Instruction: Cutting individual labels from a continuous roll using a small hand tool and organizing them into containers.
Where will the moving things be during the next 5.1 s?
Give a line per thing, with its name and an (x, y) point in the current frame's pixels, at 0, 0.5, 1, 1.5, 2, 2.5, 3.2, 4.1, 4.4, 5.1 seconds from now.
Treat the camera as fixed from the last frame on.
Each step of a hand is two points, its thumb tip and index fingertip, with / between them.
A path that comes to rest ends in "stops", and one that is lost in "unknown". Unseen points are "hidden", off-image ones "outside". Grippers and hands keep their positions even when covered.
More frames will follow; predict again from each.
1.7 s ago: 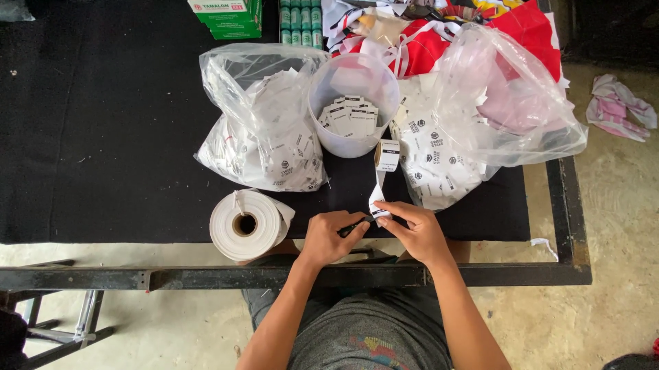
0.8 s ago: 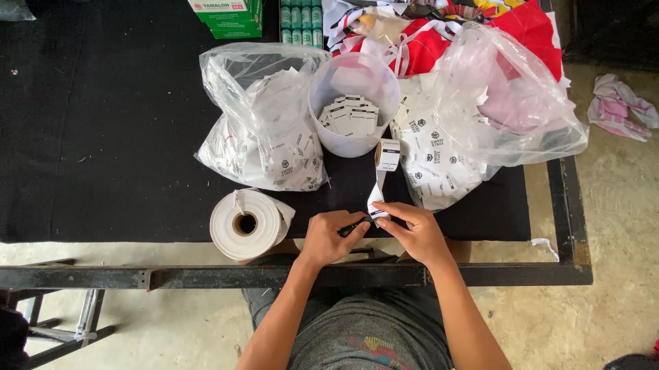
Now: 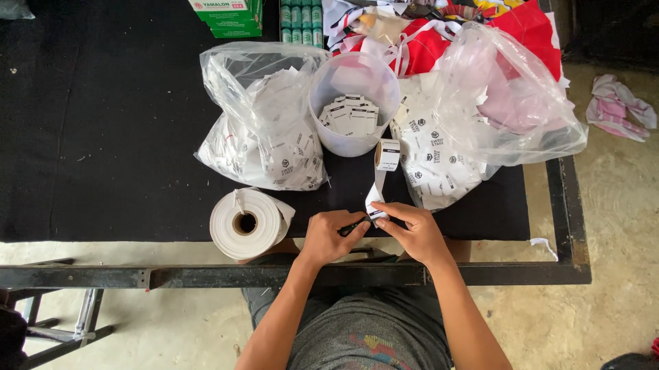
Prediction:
small thread snips: (354, 225) (354, 225) (355, 225) (355, 225) (354, 225) (355, 219) (357, 205) (354, 208) (344, 211) (387, 201)
cut white printed label: hidden hidden hidden hidden hidden (385, 196) (397, 195) (333, 205) (319, 203) (333, 210)
left hand: (366, 222)/(366, 214) (367, 222)/(366, 212) (368, 224)/(367, 214) (369, 224)/(366, 215) (368, 222)/(366, 214) (368, 220)/(363, 208) (354, 207)/(355, 189) (331, 203)/(337, 205) (312, 201)/(321, 204) (336, 205)/(337, 205)
right hand: (378, 222)/(372, 202) (378, 222)/(372, 202) (378, 224)/(372, 202) (378, 224)/(371, 202) (377, 224)/(371, 201) (386, 215)/(382, 194) (400, 203)/(406, 185) (376, 212)/(367, 206) (334, 233)/(333, 220) (378, 219)/(385, 211)

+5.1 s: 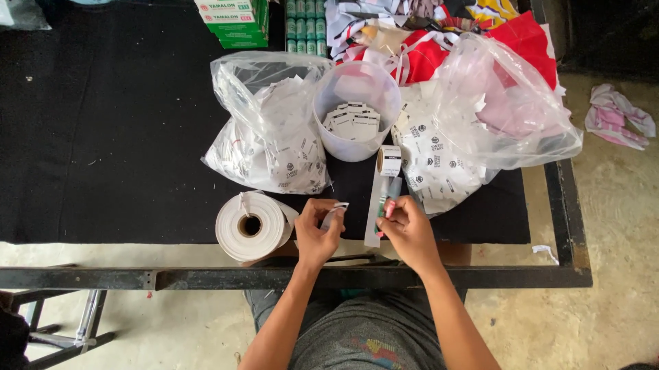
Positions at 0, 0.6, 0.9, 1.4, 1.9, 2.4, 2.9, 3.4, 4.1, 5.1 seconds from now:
small thread snips: (388, 203) (378, 223) (386, 229) (381, 230) stops
cut white printed label: (336, 212) (350, 218) (350, 218) (351, 219) stops
left hand: (339, 207)/(340, 208) (353, 222)/(361, 219) (358, 222)/(363, 220) stops
right hand: (380, 222)/(386, 214) (373, 223)/(367, 211) (376, 228)/(373, 217) (368, 227)/(366, 217) stops

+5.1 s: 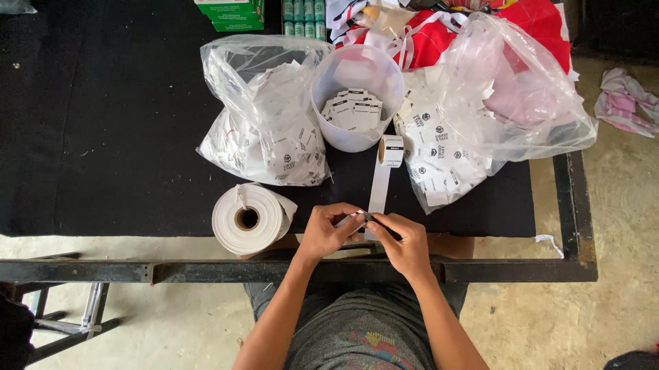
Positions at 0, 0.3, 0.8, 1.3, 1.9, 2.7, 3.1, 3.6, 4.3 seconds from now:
small thread snips: (381, 226) (381, 226) (381, 227) (381, 226) (381, 226) (384, 225) (388, 228) (390, 231) (403, 223)
right hand: (370, 220)/(365, 211) (369, 220)/(364, 213) (367, 220)/(364, 215) (368, 221)/(365, 218) (367, 221)/(364, 220) (370, 219)/(366, 216) (370, 225)/(369, 215) (369, 227)/(367, 223) (390, 216)/(388, 218)

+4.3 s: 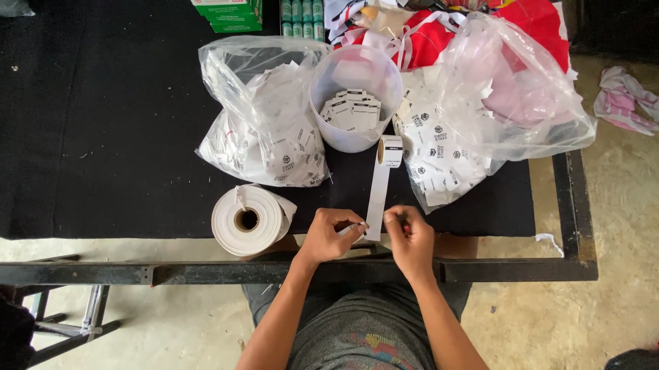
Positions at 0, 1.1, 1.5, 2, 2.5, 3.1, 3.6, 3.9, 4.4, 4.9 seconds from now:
small thread snips: (403, 223) (402, 221) (411, 216) (390, 223) (403, 222) (401, 205) (405, 207) (404, 208) (411, 212) (413, 221)
cut white printed label: (355, 227) (356, 208) (363, 196) (366, 193) (353, 200) (361, 91) hidden hidden hidden hidden
left hand: (360, 226)/(368, 226) (343, 202)/(346, 188) (324, 195)/(330, 184) (351, 206)/(357, 207) (354, 207)/(351, 204) (364, 98)/(369, 77) (348, 113)/(354, 111) (353, 112)/(355, 109) (381, 186)/(369, 197) (373, 232)/(378, 229)
right hand: (390, 216)/(388, 218) (380, 219)/(381, 217) (386, 209)/(388, 206) (365, 219)/(367, 215) (385, 217)/(387, 203) (391, 205)/(402, 192) (396, 208)/(403, 194) (396, 208)/(401, 194) (405, 208)/(402, 204) (399, 212)/(390, 210)

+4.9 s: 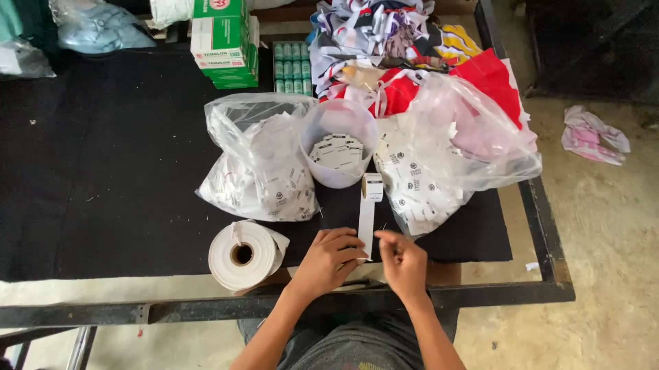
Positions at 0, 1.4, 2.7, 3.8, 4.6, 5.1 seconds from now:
small thread snips: (395, 247) (397, 237) (392, 228) stops
small roll of printed labels: (372, 187) (367, 202) stops
left hand: (360, 260)/(365, 257) (351, 246)/(356, 238) (356, 246)/(362, 239) (358, 246)/(361, 243) stops
right hand: (383, 240)/(375, 239) (392, 238)/(402, 222) (366, 247)/(360, 240) (365, 248)/(361, 242) (364, 247)/(364, 242) (364, 249)/(362, 247)

